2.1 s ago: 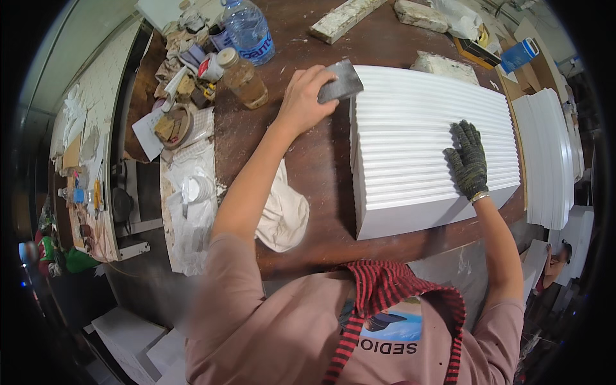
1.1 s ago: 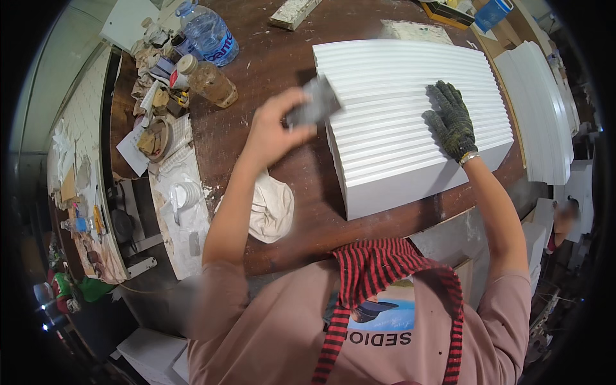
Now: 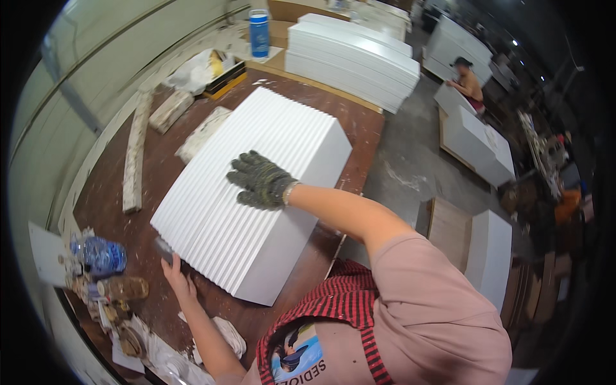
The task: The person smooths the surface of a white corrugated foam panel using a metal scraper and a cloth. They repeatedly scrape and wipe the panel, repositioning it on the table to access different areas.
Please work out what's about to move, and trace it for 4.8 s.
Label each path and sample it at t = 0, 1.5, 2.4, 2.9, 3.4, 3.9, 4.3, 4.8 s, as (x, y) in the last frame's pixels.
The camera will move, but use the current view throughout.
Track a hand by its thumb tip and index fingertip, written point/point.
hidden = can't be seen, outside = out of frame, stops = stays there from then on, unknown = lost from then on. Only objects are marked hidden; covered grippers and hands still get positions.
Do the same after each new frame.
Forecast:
dark gray sanding block: (165, 250) (166, 259) (202, 184) (311, 104) (326, 113) (291, 93) (286, 93) (242, 79)
left hand: (174, 253)/(169, 246) (172, 271)/(156, 260) (203, 200)/(189, 181) (308, 123)/(304, 107) (311, 130)/(321, 114) (278, 112)/(289, 96) (266, 106)/(276, 91) (241, 92)/(236, 82)
right hand: (241, 199)/(232, 173) (237, 200)/(227, 176) (236, 199)/(227, 173) (261, 216)/(240, 184) (256, 223)/(237, 202) (264, 226)/(242, 204) stops

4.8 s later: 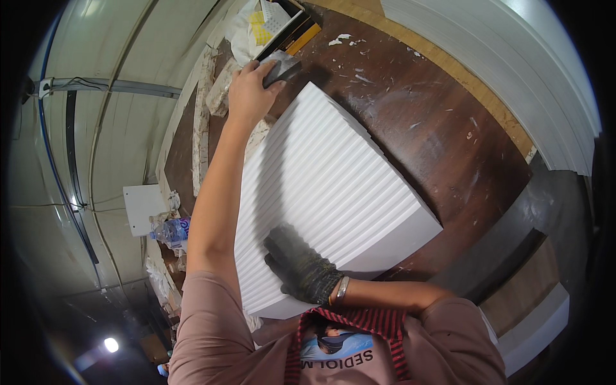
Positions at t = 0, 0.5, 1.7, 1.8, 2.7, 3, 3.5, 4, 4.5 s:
dark gray sanding block: (280, 69) (201, 223) (225, 270) stops
off-white cloth rag: (250, 321) (250, 321) (250, 321) (250, 321) (238, 297) (214, 283) stops
thin metal scraper blade: hidden hidden (239, 323) (236, 323) (228, 312) (227, 311) (215, 313) (219, 313) (225, 309)
small white applicator block: hidden hidden hidden hidden (254, 318) (226, 315) (230, 312) (223, 305) (221, 303)
left hand: (288, 87)/(281, 67) (211, 233)/(195, 222) (245, 326)/(240, 325) (243, 326)/(239, 324) (228, 315)/(231, 313) (228, 311)/(229, 310) (216, 312)/(215, 312) (220, 314)/(219, 314) (229, 315)/(229, 314)
right hand: (283, 284)/(269, 256) (284, 282)/(272, 250) (245, 299)/(234, 293) (244, 303)/(236, 297) (250, 322)/(256, 313) (228, 317)/(228, 313) (232, 316)/(232, 311) (223, 305)/(227, 304) (223, 303)/(223, 304)

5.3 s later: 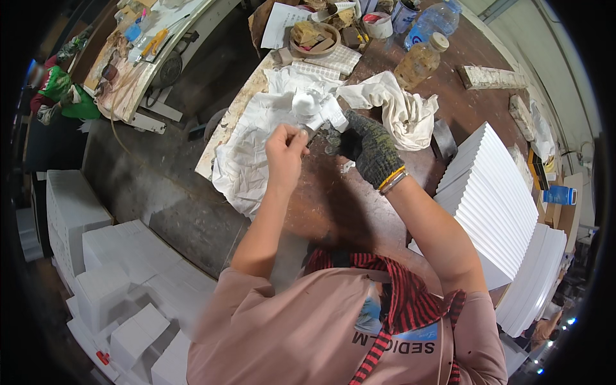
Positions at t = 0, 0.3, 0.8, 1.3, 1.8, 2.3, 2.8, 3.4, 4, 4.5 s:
off-white cloth rag: (399, 110) (399, 110) (399, 110) (402, 112) (415, 99) (368, 206) (356, 187) (357, 184) (371, 194) (373, 194)
thin metal scraper blade: (314, 129) (321, 130) (294, 110) (289, 115) stops
small white applicator block: (335, 114) (340, 116) (347, 126) (429, 172) (441, 181) (438, 189) (422, 193) (424, 193) (477, 253) (477, 244)
left hand: (303, 131)/(302, 137) (306, 133)/(305, 139) (289, 116)/(289, 116) (402, 135)/(395, 100) (398, 111)/(400, 97) (385, 218)/(375, 198) (383, 203)/(376, 189) (377, 203)/(377, 192) (389, 234)/(393, 219) (386, 227)/(396, 219)
right hand: (349, 116)/(337, 118) (353, 118)/(340, 117) (367, 128)/(351, 129) (440, 176)/(425, 180) (452, 189)/(433, 184) (439, 190)/(420, 191) (420, 200)/(400, 204) (436, 200)/(416, 194) (479, 264)/(471, 248) (482, 255)/(469, 241)

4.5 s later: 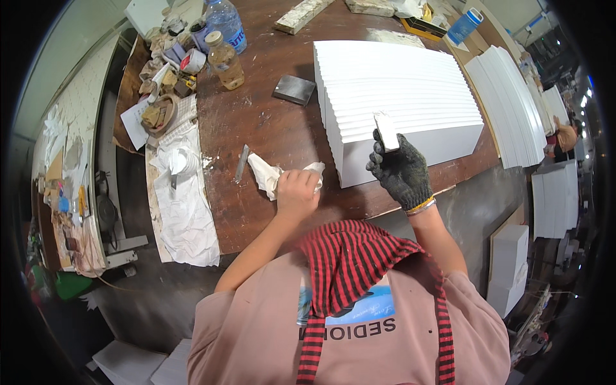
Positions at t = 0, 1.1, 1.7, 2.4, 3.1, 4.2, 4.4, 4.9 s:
off-white cloth rag: (276, 177) (287, 201) (274, 166) (273, 179) (273, 177) (286, 174) stops
small white applicator block: (387, 132) (188, 195) (173, 211) (346, 120) (341, 124) (361, 120) (350, 127) (482, 104)
left hand: (316, 189)/(315, 177) (327, 179)/(324, 172) (330, 181)/(324, 172) (315, 186)/(314, 176) (307, 187)/(306, 178) (328, 185)/(318, 176) (327, 185)/(317, 176) (322, 190)/(311, 181)
right hand: (403, 135)/(378, 137) (204, 192)/(193, 185) (188, 215)/(177, 204) (350, 134)/(356, 119) (349, 135)/(356, 126) (370, 123)/(372, 121) (359, 134)/(361, 132) (476, 105)/(481, 103)

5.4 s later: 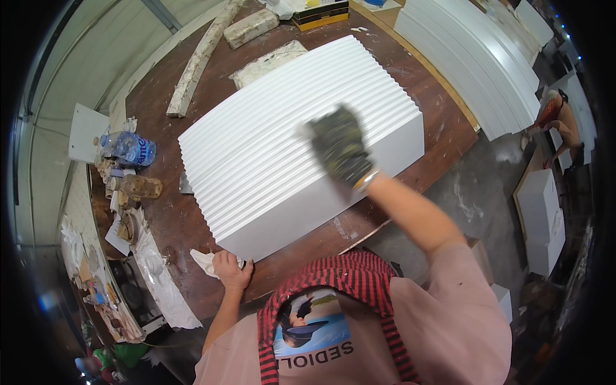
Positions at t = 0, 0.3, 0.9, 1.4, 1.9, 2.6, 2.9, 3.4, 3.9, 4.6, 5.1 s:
small white applicator block: (306, 132) (398, 66) (402, 58) (391, 51) (401, 69) (366, 112) (414, 89) (403, 82) (434, 94) (235, 152) (206, 194)
left hand: (252, 259)/(236, 254) (251, 261)/(235, 255) (252, 262)/(235, 258) (253, 264)/(234, 254) (253, 265)/(234, 255) (252, 264)/(234, 253) (252, 263)/(234, 253) (252, 262)/(234, 252) (253, 261)/(237, 255) (260, 256)/(245, 252) (262, 256)/(247, 251)
right hand: (312, 134)/(315, 133) (391, 72)/(394, 72) (392, 68)/(399, 61) (381, 51)/(387, 51) (395, 76)/(396, 70) (381, 116)/(382, 103) (416, 98)/(421, 91) (405, 91)/(409, 81) (430, 100)/(435, 95) (244, 166)/(239, 157) (218, 191)/(211, 181)

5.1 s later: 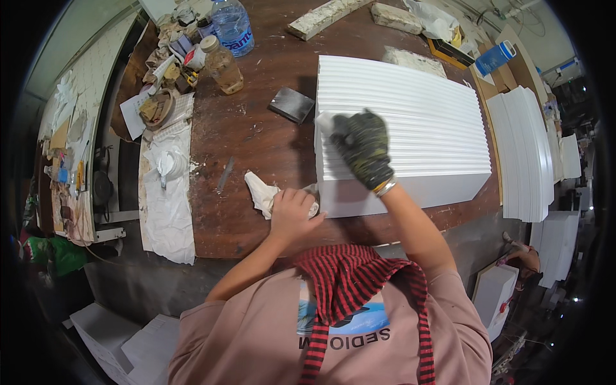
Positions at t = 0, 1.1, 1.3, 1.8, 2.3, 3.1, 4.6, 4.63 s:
off-white cloth rag: (267, 195) (269, 197) (268, 196) (268, 198) (268, 199) (267, 199) (253, 199) (253, 199)
small white applicator block: (327, 125) (329, 97) (330, 96) (375, 77) (347, 60) (347, 47) (377, 76) (395, 76)
left hand: (323, 214)/(310, 202) (326, 215)/(314, 202) (326, 215)/(314, 202) (326, 216)/(314, 203) (326, 217)/(314, 205) (324, 218)/(313, 205) (298, 221)/(289, 208) (298, 221)/(288, 208)
right hand: (344, 131)/(345, 117) (343, 97)/(347, 88) (341, 102)/(341, 94) (376, 82)/(380, 83) (350, 74)/(353, 67) (346, 56)/(347, 47) (377, 83)/(372, 78) (397, 84)/(393, 77)

